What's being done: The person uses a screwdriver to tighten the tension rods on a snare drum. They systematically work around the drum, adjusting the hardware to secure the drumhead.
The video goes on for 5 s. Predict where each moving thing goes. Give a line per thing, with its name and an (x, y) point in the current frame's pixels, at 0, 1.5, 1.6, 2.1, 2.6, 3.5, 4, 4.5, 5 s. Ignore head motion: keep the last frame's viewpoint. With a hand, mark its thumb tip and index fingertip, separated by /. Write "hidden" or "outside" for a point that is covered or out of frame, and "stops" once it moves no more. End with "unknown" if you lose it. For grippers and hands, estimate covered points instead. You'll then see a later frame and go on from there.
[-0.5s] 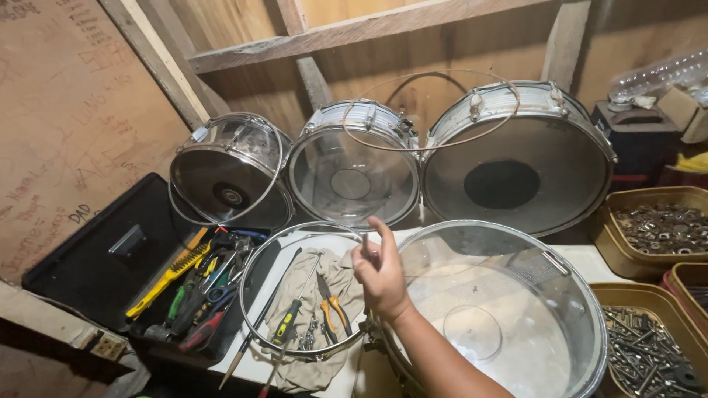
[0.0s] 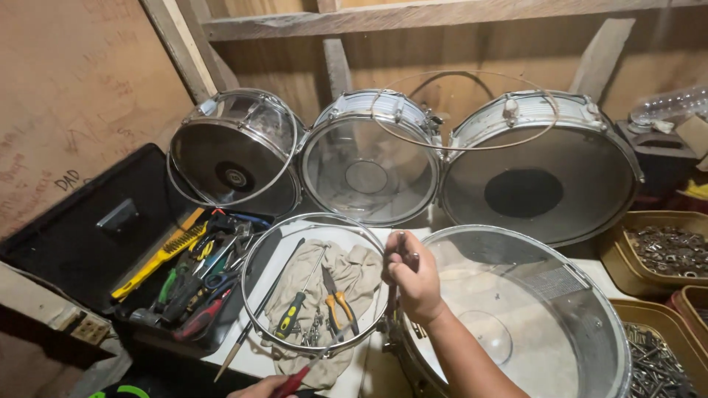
red-handled screwdriver: (304, 371) (328, 369) (328, 368) (328, 365) (324, 357) stops
dark metal pliers: (400, 276) (387, 285) (388, 285) (388, 286) (388, 285) (390, 284) stops
left hand: (296, 396)/(291, 374) (301, 378)/(306, 383) (303, 377)/(308, 383) (303, 373)/(301, 385) (311, 364)/(283, 378) (308, 362)/(285, 375) (307, 370)/(306, 375) (308, 366)/(302, 373) (308, 362)/(290, 375)
right hand: (391, 267)/(390, 255) (388, 275)/(389, 258) (389, 276)/(389, 258) (388, 277)/(389, 258) (390, 280)/(389, 259) (390, 277)/(395, 256) (393, 278)/(398, 257) stops

